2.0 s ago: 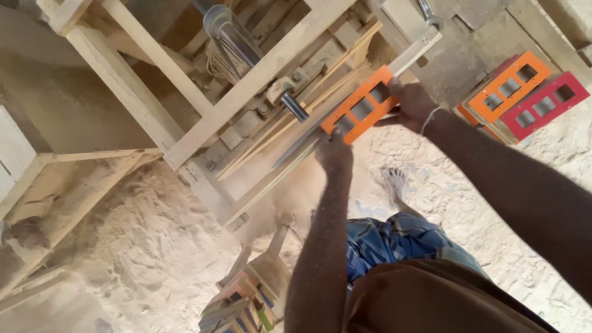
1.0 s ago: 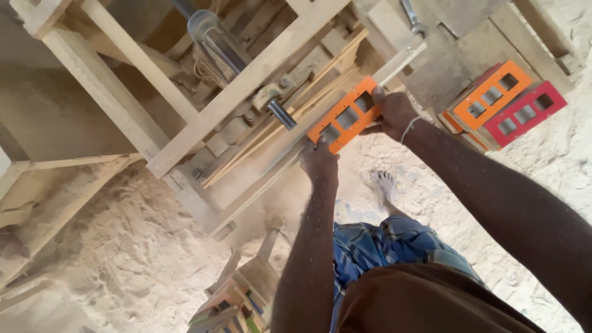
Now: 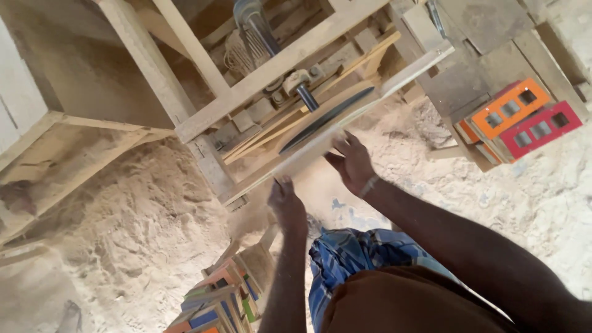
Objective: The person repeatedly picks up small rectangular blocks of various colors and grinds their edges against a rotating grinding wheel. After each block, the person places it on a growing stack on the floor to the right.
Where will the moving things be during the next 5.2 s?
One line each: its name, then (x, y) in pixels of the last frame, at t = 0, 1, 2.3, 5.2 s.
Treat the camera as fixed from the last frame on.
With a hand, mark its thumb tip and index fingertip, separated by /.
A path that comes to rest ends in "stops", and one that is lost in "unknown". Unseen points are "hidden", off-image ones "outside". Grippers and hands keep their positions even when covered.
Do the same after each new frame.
orange three-window block: (310, 155) (434, 114) (394, 153) hidden
left hand: (285, 176)/(293, 184) (426, 167)/(428, 167) (406, 181)/(378, 156) (293, 272)/(255, 269)
right hand: (336, 139)/(333, 131) (484, 95)/(500, 84) (392, 178)/(436, 137) (423, 187)/(424, 159)

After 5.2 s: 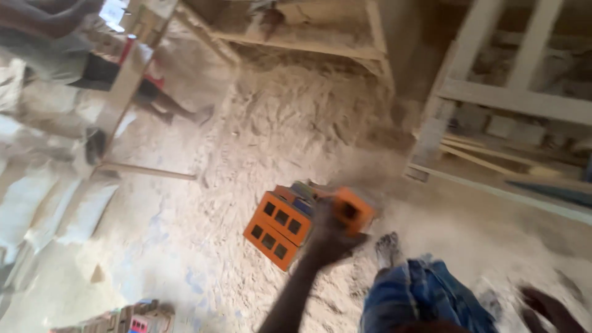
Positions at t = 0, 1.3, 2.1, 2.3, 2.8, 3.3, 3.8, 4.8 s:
orange three-window block: (350, 211) (518, 181) (468, 178) (462, 172) (542, 182) (574, 199) (485, 185) (530, 209)
left hand: (366, 238)/(348, 204) (518, 154)/(506, 157) (428, 181)/(430, 174) (430, 167)/(432, 168) (503, 177)/(501, 174) (530, 184)/(528, 164) (488, 166)/(492, 166) (499, 206)/(505, 188)
right hand: (544, 312)/(569, 295) (546, 156)/(520, 172) (522, 185)/(503, 183) (508, 180)/(491, 185) outside/(575, 194) outside (505, 169)/(494, 179) (544, 219)/(561, 203)

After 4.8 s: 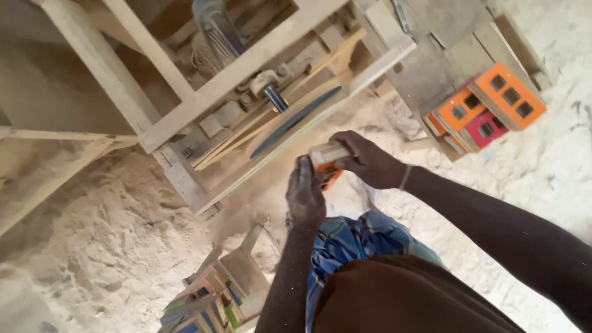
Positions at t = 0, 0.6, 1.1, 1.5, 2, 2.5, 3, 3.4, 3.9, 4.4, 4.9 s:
orange three-window block: (329, 163) (283, 157) (348, 102) (286, 146) (349, 99) (343, 144) (278, 161) (313, 130) (325, 124) (275, 146) (339, 83)
left hand: (316, 180)/(305, 165) (264, 174)/(268, 171) (322, 118)/(320, 122) (266, 166)/(270, 163) (326, 112)/(322, 110) (332, 166)/(315, 150) (250, 184)/(255, 178) (273, 142)/(273, 144) (286, 152)/(273, 141) (252, 173)/(257, 169) (321, 97)/(319, 106)
right hand: (340, 165)/(338, 140) (309, 128)/(310, 139) (375, 69)/(364, 83) (311, 118)/(312, 128) (376, 65)/(366, 77) (404, 123)/(383, 105) (299, 140)/(298, 143) (323, 108)/(317, 119) (342, 101)/(330, 107) (304, 125)/(298, 122) (376, 56)/(371, 53)

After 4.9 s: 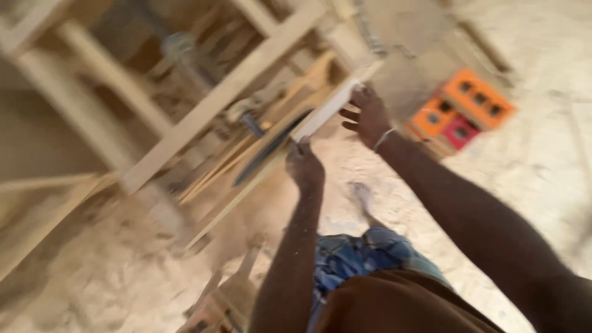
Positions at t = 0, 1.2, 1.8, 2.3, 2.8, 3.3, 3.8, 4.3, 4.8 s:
orange three-window block: (326, 111) hidden (463, 121) stops
orange three-window block: hidden outside (263, 246) (259, 191) (286, 155) (273, 212) (253, 189) (299, 142) (346, 161)
left hand: (305, 136)/(305, 144) outside (259, 243)/(245, 230) (248, 182)/(250, 181) (275, 144)/(276, 148) (250, 230)/(241, 226) (237, 210)/(242, 208) (280, 164)/(282, 164) (316, 186)/(297, 173)
right hand: (358, 93)/(354, 88) (375, 198)/(371, 180) (275, 221)/(270, 206) (256, 166)/(265, 174) (285, 130)/(291, 140) (291, 179)/(289, 177) (277, 160)/(281, 169) (324, 116)/(324, 127) (380, 134)/(368, 127)

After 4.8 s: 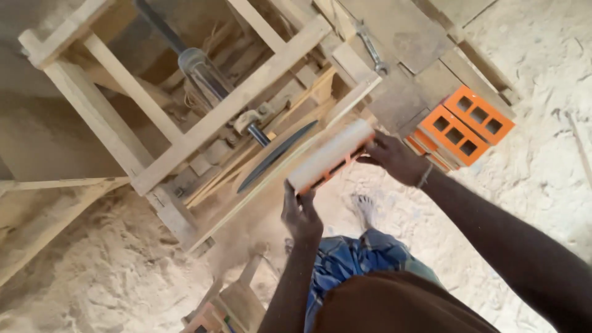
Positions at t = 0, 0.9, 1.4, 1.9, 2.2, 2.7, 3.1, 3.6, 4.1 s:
orange three-window block: (331, 157) (269, 189) (297, 151) (271, 201) (256, 194) (296, 156) (316, 122) (320, 144) (248, 199)
left hand: (306, 183)/(288, 171) (252, 183)/(253, 180) (279, 145)/(278, 145) (249, 225)/(246, 219) (235, 215)/(240, 210) (273, 176)/(274, 175) (295, 139)/(295, 141) (292, 183)/(273, 170) (229, 221)/(235, 216)
right hand: (365, 135)/(355, 129) (263, 167)/(271, 176) (288, 133)/(293, 142) (288, 177)/(287, 173) (277, 173)/(272, 180) (317, 135)/(311, 144) (337, 100)/(332, 111) (356, 135)/(345, 118) (270, 182)/(266, 186)

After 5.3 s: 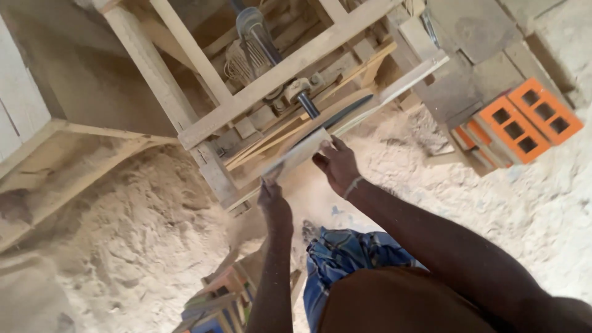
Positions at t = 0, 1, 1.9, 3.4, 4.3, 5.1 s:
orange three-window block: (296, 155) (523, 110) hidden (522, 64) stops
orange three-window block: hidden hidden (209, 290) (338, 119) (313, 116) (345, 124)
left hand: (276, 180)/(270, 174) (399, 220)/(388, 200) (251, 266)/(215, 281) (325, 118)/(318, 110) (294, 143)/(297, 142) (325, 143)/(311, 130)
right hand: (326, 141)/(325, 134) (510, 90)/(530, 79) (384, 189)/(378, 172) (347, 110)/(348, 93) (340, 105)/(335, 116) (354, 141)/(351, 123)

